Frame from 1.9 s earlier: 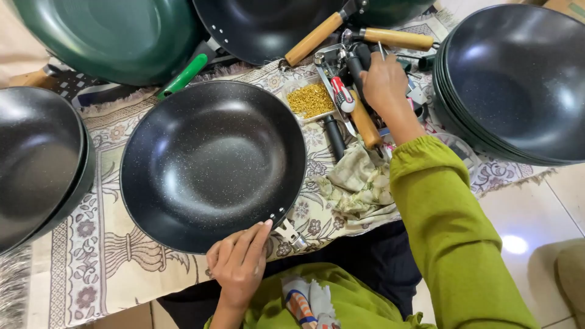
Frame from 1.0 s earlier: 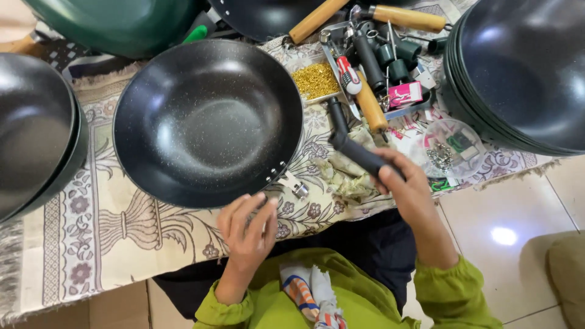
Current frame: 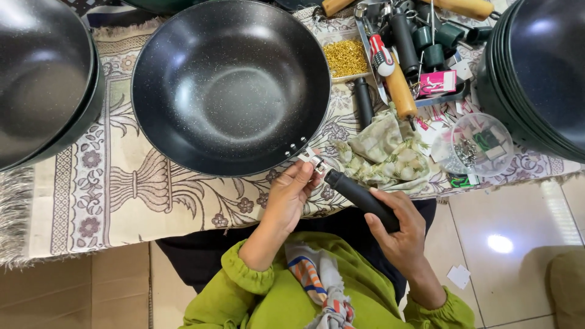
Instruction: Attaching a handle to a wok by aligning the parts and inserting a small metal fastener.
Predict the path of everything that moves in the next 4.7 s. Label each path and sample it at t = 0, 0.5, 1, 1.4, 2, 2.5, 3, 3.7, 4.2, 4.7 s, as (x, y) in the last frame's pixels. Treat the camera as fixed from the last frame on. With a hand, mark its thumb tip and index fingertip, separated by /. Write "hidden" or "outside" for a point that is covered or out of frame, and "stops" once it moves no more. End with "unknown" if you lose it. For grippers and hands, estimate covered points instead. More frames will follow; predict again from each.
black handle grip: (363, 200) (360, 198) (356, 198) (355, 198) (358, 196) (363, 195) (372, 181) (366, 182) (360, 177) (358, 175)
left hand: (309, 165)/(315, 162) (310, 161)/(316, 156) (308, 165)/(315, 152) (308, 165)/(316, 153) (308, 165)/(316, 151) (309, 161)/(317, 153) (315, 152)/(324, 153) (320, 150)/(324, 150) (319, 149)/(323, 149) (317, 145)/(320, 142)
right hand: (367, 211)/(371, 187) (365, 210)/(372, 188) (361, 213)/(371, 192) (359, 213)/(368, 196) (371, 206)/(368, 189) (377, 210)/(369, 189) (382, 200)/(387, 178) (373, 192)/(380, 173) (361, 187)/(370, 167) (359, 185)/(368, 166)

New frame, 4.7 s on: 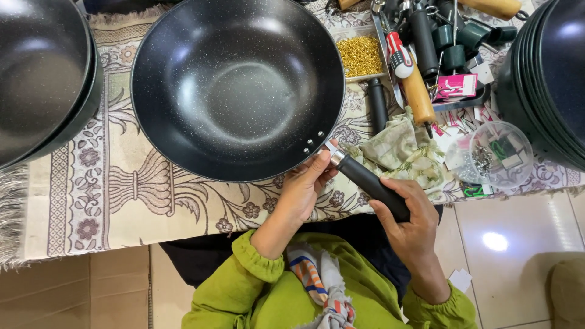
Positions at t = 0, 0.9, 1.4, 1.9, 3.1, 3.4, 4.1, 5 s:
black handle grip: (373, 186) (377, 173) stops
dark green end cap: (473, 35) (473, 35) (473, 35) (473, 35) hidden hidden hidden (489, 40)
long metal eye bolt: hidden hidden hidden hidden hidden hidden outside (484, 42)
left hand: (329, 151)/(332, 147) (352, 160)/(348, 152) (349, 155)/(347, 146) (365, 166)/(363, 142) (351, 156)/(354, 140) stops
right hand: (374, 198)/(384, 178) (377, 188)/(403, 160) (393, 199)/(416, 178) (392, 198)/(411, 177) (456, 29)/(465, 16) (466, 23)/(477, 18) outside (491, 30)/(504, 19)

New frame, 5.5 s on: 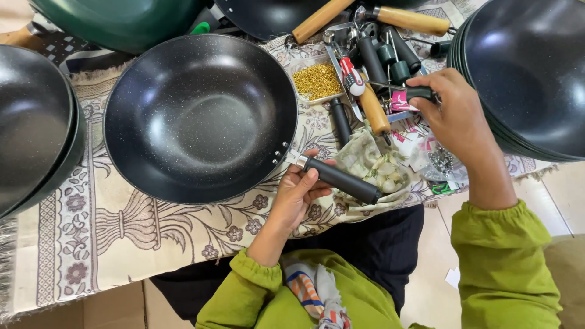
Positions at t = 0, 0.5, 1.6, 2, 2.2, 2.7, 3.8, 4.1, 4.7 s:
dark green end cap: (420, 94) (455, 159) (448, 228) (409, 212) (398, 209) (394, 207) (392, 203) stops
long metal eye bolt: (405, 90) (433, 150) (425, 218) (391, 204) (384, 201) (414, 216) (410, 213) stops
left hand: (317, 171)/(317, 154) (321, 178)/(316, 155) (320, 176)/(315, 157) (319, 176)/(315, 155) (319, 176)/(315, 156) (319, 175)/(316, 155) (321, 176)/(314, 152) (312, 170)/(312, 151) (299, 165)/(306, 151)
right hand: (414, 101)/(411, 82) (460, 167)/(455, 150) (447, 237)/(441, 215) (402, 221)/(410, 194) (393, 217)/(398, 191) (390, 216)/(393, 192) (381, 208)/(391, 188) (377, 209)/(391, 188) (388, 218)/(401, 200)

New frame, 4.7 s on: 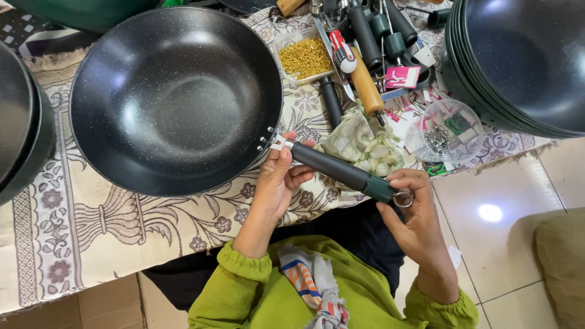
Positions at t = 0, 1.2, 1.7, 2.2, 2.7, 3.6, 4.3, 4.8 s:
black speckled wok: (175, 101) (175, 102) (175, 103) (174, 101) (168, 100) (164, 101) stops
black handle grip: (332, 167) (331, 168) (331, 167) (330, 166) (327, 166) (319, 168) stops
dark green end cap: (379, 189) (377, 191) (380, 190) (379, 188) (374, 190) (369, 188) (363, 192) (364, 187)
long metal eye bolt: (403, 197) (393, 199) (403, 197) (400, 198) (394, 199) hidden (383, 204) (385, 195)
left hand: (286, 150)/(294, 135) (285, 150)/(293, 136) (285, 151)/(294, 136) (285, 149)/(293, 135) (278, 150)/(287, 132) (266, 147)/(283, 136) (278, 153)/(278, 135) (278, 152)/(278, 135)
right hand: (380, 203)/(393, 184) (406, 197)/(392, 180) (401, 194)/(402, 183) (392, 206)/(398, 177) (392, 202)/(384, 176) (388, 193)/(376, 174) (379, 218)/(381, 197) (377, 203)/(386, 187)

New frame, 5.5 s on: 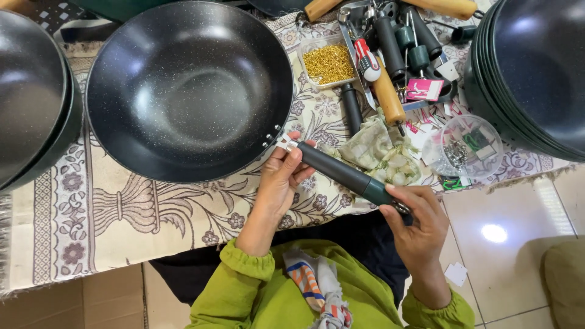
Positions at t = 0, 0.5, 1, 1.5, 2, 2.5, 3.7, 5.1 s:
left hand: (299, 153)/(299, 137) (365, 203)/(363, 169) (365, 198)/(361, 169) (367, 199)/(360, 166) stops
right hand: (383, 206)/(392, 187) (384, 207)/(397, 189) (392, 210)/(404, 204) (411, 201)/(404, 194) (405, 204)/(404, 188) (391, 207)/(397, 202) (398, 220)/(402, 189) (398, 193)/(389, 216)

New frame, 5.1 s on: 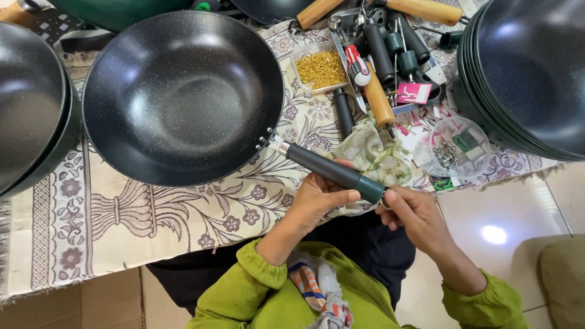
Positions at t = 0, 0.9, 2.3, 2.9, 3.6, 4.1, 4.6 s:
left hand: (359, 197)/(352, 165) (360, 198)/(352, 165) (358, 198)/(350, 165) (357, 199)/(350, 166) (357, 196)/(350, 166) (357, 195)/(352, 167) (343, 192)/(348, 182)
right hand: (389, 193)/(381, 216) (377, 210)/(390, 186) (375, 209)/(389, 187) (374, 212)/(387, 190) (376, 214)/(385, 189) (371, 215)/(382, 191) (375, 218)/(382, 189)

